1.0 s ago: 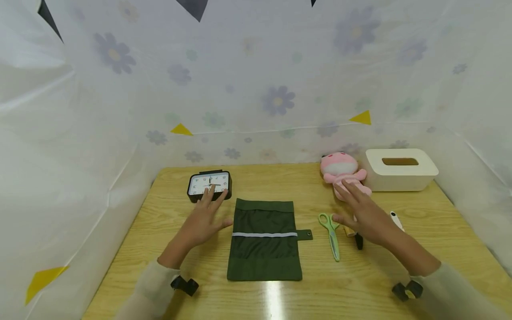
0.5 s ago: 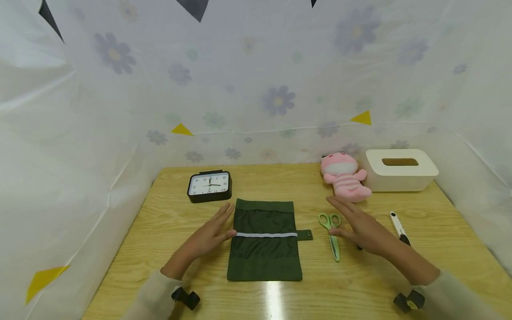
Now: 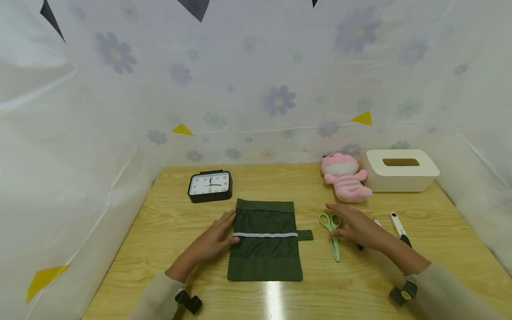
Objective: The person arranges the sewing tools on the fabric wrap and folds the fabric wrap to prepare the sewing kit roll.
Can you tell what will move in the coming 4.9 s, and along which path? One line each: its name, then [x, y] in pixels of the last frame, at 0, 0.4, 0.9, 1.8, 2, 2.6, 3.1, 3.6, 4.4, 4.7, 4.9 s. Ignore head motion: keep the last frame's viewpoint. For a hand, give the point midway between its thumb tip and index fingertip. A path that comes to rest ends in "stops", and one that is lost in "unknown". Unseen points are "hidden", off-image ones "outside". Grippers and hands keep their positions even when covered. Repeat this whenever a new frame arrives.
light green scissors: [333, 234] [333, 234] [333, 234] [330, 234] [330, 235] [329, 234] [326, 228] [294, 216] [251, 205] [245, 206] [244, 212]
right hand: [330, 219] [328, 222] [326, 223] [324, 224] [322, 223] [322, 221] [319, 214] [289, 203] [250, 193] [245, 194] [243, 199]

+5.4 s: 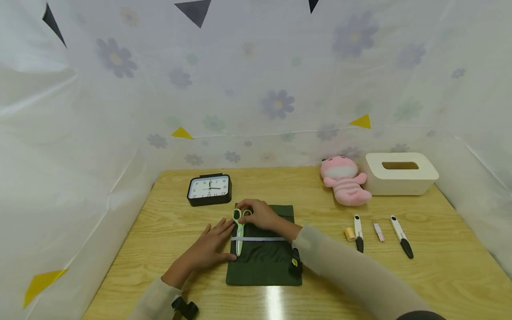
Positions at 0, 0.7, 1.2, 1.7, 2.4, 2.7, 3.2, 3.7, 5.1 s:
light green scissors: [241, 228] [240, 237] [241, 240] stops
right hand: [239, 215] [239, 225] [239, 229] [240, 230] [244, 226] [252, 223] [268, 221] [289, 222] [347, 232]

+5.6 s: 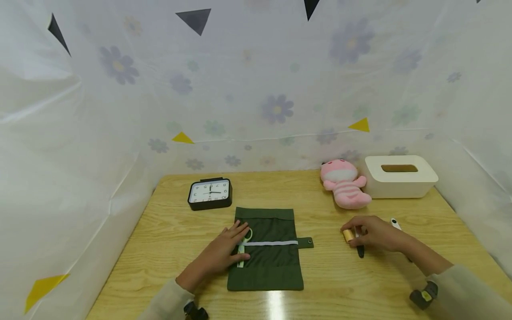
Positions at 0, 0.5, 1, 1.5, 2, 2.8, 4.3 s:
yellow thread spool: [348, 235] [339, 232] [326, 229] [306, 228] [284, 227] [257, 233] hidden
right hand: [347, 236] [339, 233] [326, 230] [305, 230] [282, 228] [257, 228] [255, 233]

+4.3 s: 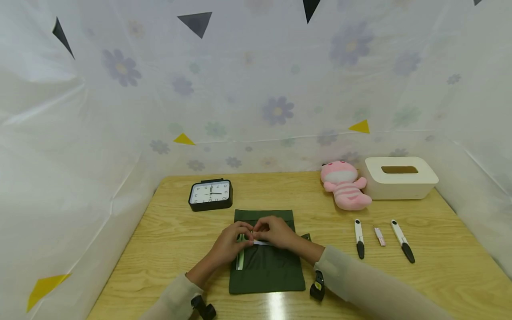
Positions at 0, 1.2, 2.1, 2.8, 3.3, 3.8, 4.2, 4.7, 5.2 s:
right hand: [255, 234] [256, 240] [256, 242] [257, 240] [262, 238] [283, 230] [303, 225] [338, 222] [359, 226]

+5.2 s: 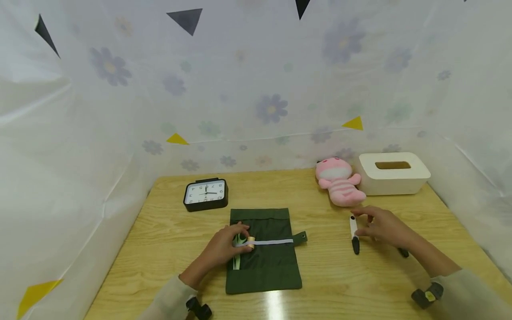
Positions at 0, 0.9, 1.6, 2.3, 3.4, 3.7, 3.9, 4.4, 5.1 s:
white and black thread snips: [354, 235] [355, 235] [349, 229] [337, 225] [302, 213] [289, 212] [281, 214] [267, 220] [264, 223]
right hand: [354, 222] [353, 227] [348, 218] [335, 215] [299, 200] [287, 201] [279, 201] [268, 207] [268, 211]

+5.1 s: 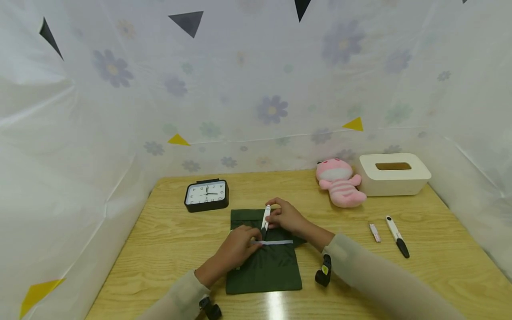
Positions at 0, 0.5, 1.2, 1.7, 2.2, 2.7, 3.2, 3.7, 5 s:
white and black thread snips: [265, 223] [266, 225] [266, 225] [266, 224] [266, 224] [265, 225] [265, 225] [264, 226] [259, 260]
right hand: [268, 211] [270, 212] [270, 212] [271, 212] [271, 213] [269, 214] [270, 215] [268, 215] [262, 242]

